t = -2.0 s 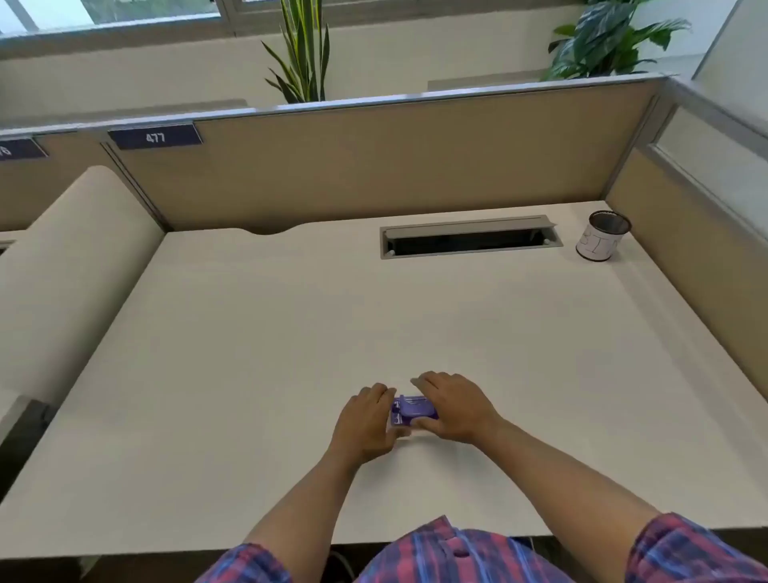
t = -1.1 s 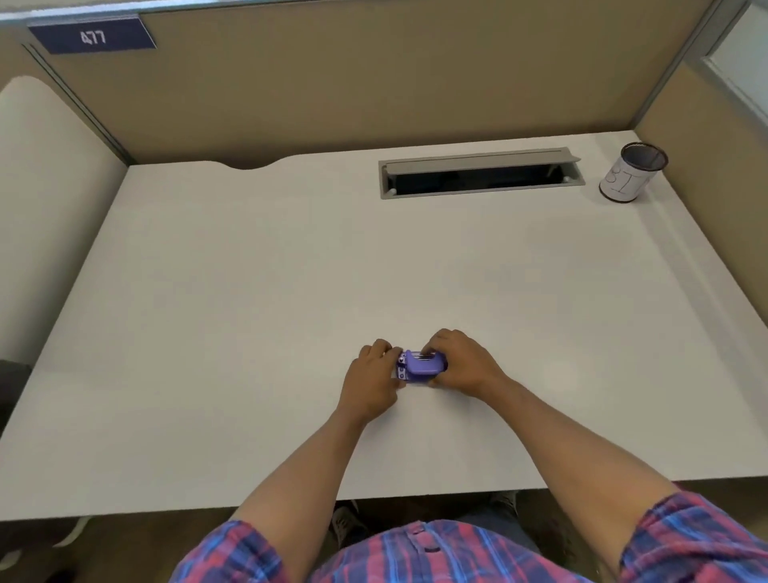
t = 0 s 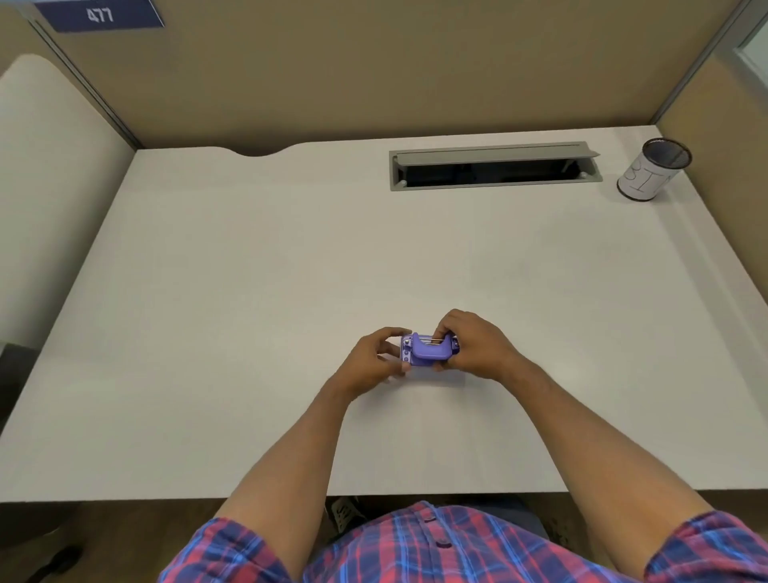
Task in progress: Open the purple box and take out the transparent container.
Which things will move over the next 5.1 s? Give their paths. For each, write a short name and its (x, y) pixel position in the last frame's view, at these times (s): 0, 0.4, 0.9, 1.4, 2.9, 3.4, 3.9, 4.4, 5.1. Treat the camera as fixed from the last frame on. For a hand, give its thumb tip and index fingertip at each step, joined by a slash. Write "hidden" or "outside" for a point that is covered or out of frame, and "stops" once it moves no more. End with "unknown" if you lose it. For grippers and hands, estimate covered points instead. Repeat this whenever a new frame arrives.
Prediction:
purple hole punch (purple box): (430, 349) (435, 335) (437, 337) (431, 327) (430, 329) (428, 316) (429, 308) stops
left hand: (406, 367)/(410, 335) (405, 326)/(422, 326) (403, 332)/(425, 331) (401, 311)/(420, 314) (408, 315)/(421, 321) (400, 305)/(413, 304) (424, 312)/(420, 294) stops
right hand: (436, 369)/(439, 342) (444, 357)/(445, 329) (446, 357)/(448, 329) (440, 344)/(441, 319) (461, 313)/(455, 321) (460, 309)/(444, 313) (462, 312)/(446, 311) (459, 316)/(445, 304) (457, 312)/(456, 273)

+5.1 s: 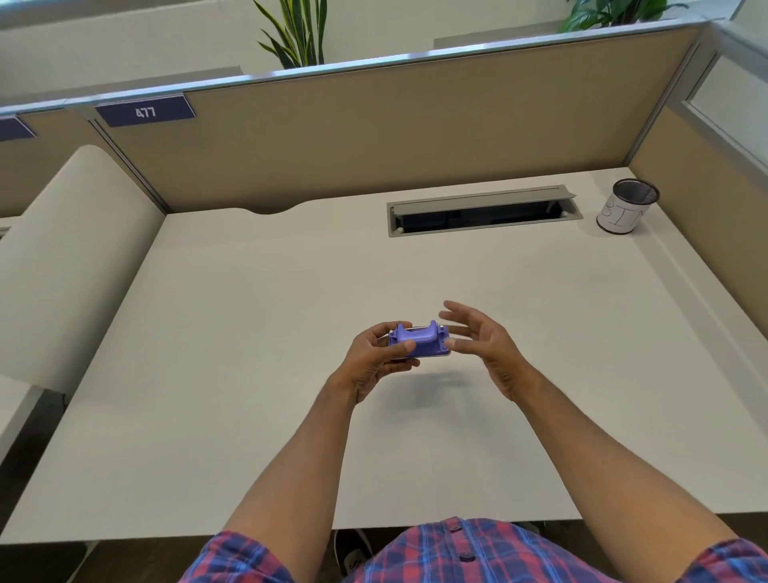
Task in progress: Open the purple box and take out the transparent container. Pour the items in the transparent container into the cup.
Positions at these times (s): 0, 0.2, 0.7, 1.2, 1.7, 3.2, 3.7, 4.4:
purple hole punch (purple box): (420, 340) (424, 344) (428, 346) (429, 343) (426, 339) (450, 315) (495, 365) (500, 382)
left hand: (415, 344)/(409, 326) (419, 352)/(415, 331) (420, 346)/(418, 328) (407, 347)/(416, 327) (403, 348)/(413, 325) (409, 357)/(403, 324) stops
right hand: (447, 341)/(445, 306) (428, 358)/(424, 327) (425, 360)/(426, 338) (455, 348)/(432, 334) (454, 344)/(432, 330) (470, 324)/(462, 308) (513, 379)/(521, 363) (518, 394)/(525, 386)

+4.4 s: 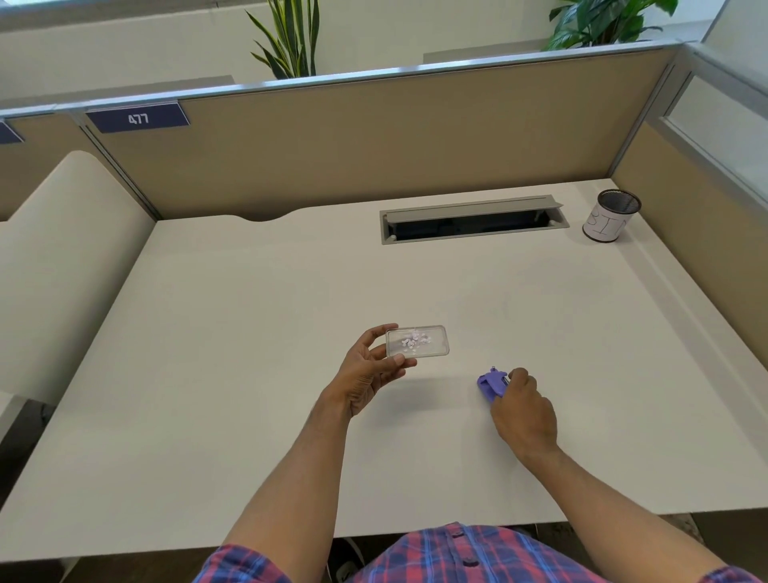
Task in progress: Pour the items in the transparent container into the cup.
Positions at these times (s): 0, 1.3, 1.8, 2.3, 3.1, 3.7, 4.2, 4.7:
purple hole punch (purple box): (493, 386) (489, 395) (491, 415) stops
transparent plastic tray: (418, 343) (422, 341) (455, 331) (515, 307) (610, 226) (650, 194) (629, 189) (625, 189)
left hand: (406, 361)/(399, 329) (410, 360)/(403, 330) (443, 345)/(438, 316) (503, 317)/(498, 289) (598, 229)/(592, 210) (618, 225)/(609, 195) (609, 230)/(603, 192) (608, 234)/(601, 194)
right hand: (511, 398)/(518, 390) (489, 434)/(488, 388) (503, 321)/(489, 334) (540, 308)/(533, 313) (631, 232)/(627, 235) (674, 198)/(665, 201) (649, 190)/(646, 191) (643, 207)/(643, 206)

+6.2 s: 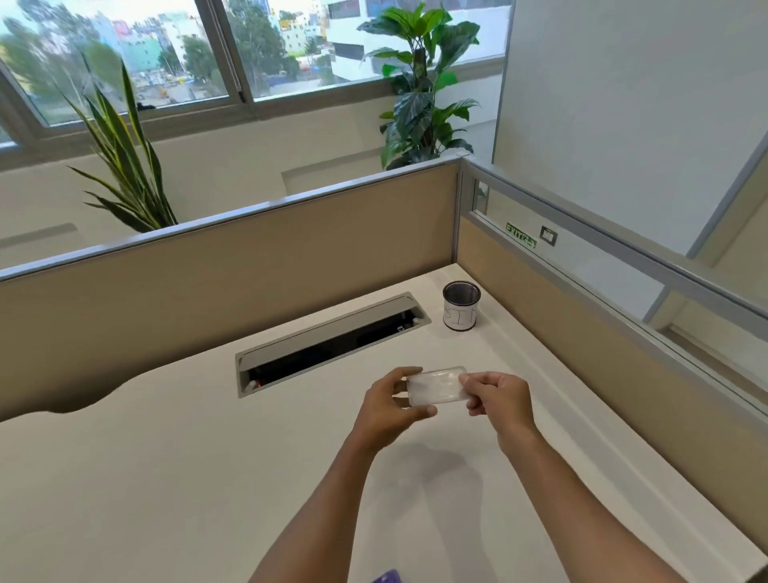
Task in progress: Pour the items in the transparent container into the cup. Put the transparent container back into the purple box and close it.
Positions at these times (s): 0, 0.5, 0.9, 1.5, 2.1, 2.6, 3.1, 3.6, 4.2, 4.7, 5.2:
purple hole punch (purple box): (388, 578) (388, 578) (388, 578) outside outside (375, 513) outside (289, 576) (279, 575) (267, 564) (275, 570)
transparent plastic tray: (437, 387) (355, 496) (314, 572) outside outside outside outside outside outside hidden hidden
left hand: (439, 414)/(423, 372) (345, 537)/(340, 482) outside/(307, 547) outside outside outside outside outside outside/(256, 579) outside/(225, 578) outside
right hand: (463, 380)/(464, 387) (386, 492)/(386, 505) (348, 560)/(352, 568) outside outside/(401, 582) (350, 569)/(355, 526) outside outside outside (259, 565)/outside (264, 558)/outside

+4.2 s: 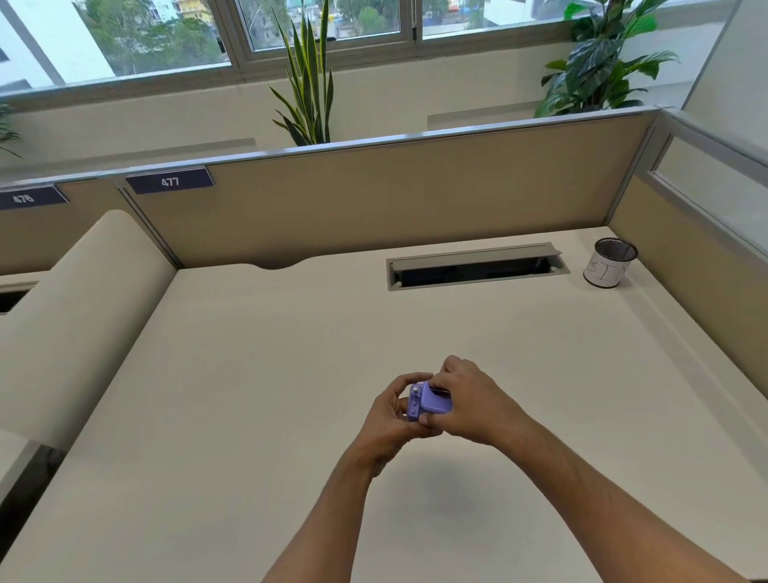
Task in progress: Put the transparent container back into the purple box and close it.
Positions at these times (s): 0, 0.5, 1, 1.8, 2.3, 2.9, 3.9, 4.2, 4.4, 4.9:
purple hole punch (purple box): (430, 400) (424, 389) (428, 395) (423, 389) (427, 384) (426, 384) (437, 411) (437, 411) (428, 396) (428, 393)
left hand: (439, 432)/(435, 381) (427, 415)/(417, 372) (434, 420)/(426, 383) (417, 405)/(418, 378) (405, 394)/(427, 377) (408, 390)/(414, 375) (407, 397)/(424, 397) (410, 394)/(424, 394) (398, 386)/(412, 381) (400, 384)/(414, 378)
right hand: (420, 415)/(430, 396) (447, 368)/(439, 386) (448, 367)/(448, 389) (438, 390)/(433, 388) (450, 386)/(443, 387) (447, 388)/(443, 373) (430, 386)/(424, 384) (431, 382)/(423, 384) (445, 375)/(441, 386) (453, 381)/(448, 388)

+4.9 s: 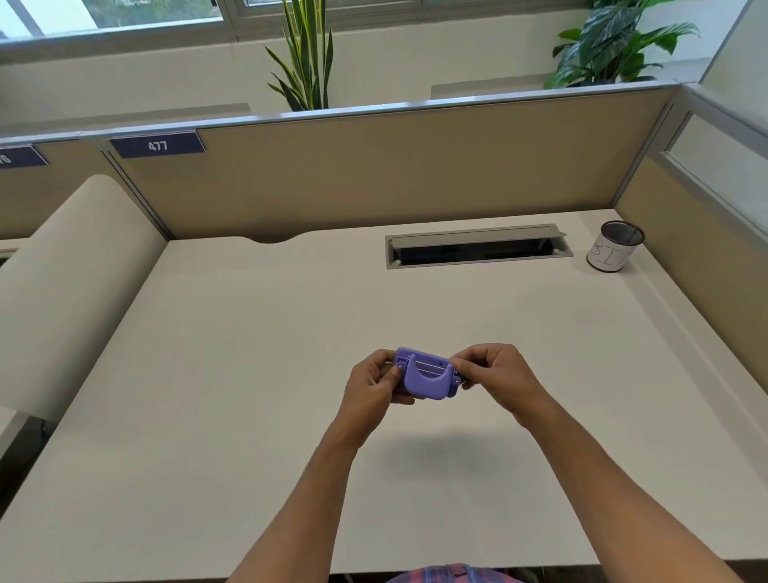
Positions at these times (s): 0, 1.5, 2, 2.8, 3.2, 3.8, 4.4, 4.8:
purple hole punch (purple box): (427, 375) (427, 371) (428, 391) (423, 395) (424, 398) (437, 379) (429, 417) (429, 436)
left hand: (399, 365)/(413, 359) (391, 375)/(407, 357) (433, 377)/(435, 362) (423, 363)/(422, 360) (416, 367)/(421, 367) (414, 392)/(414, 373) (400, 424)/(407, 404) (404, 452)/(405, 438)
right hand: (453, 363)/(448, 370) (456, 363)/(442, 355) (444, 372)/(434, 373) (440, 369)/(436, 373) (438, 405)/(439, 400) (435, 388)/(433, 378) (442, 433)/(448, 395) (446, 446)/(443, 434)

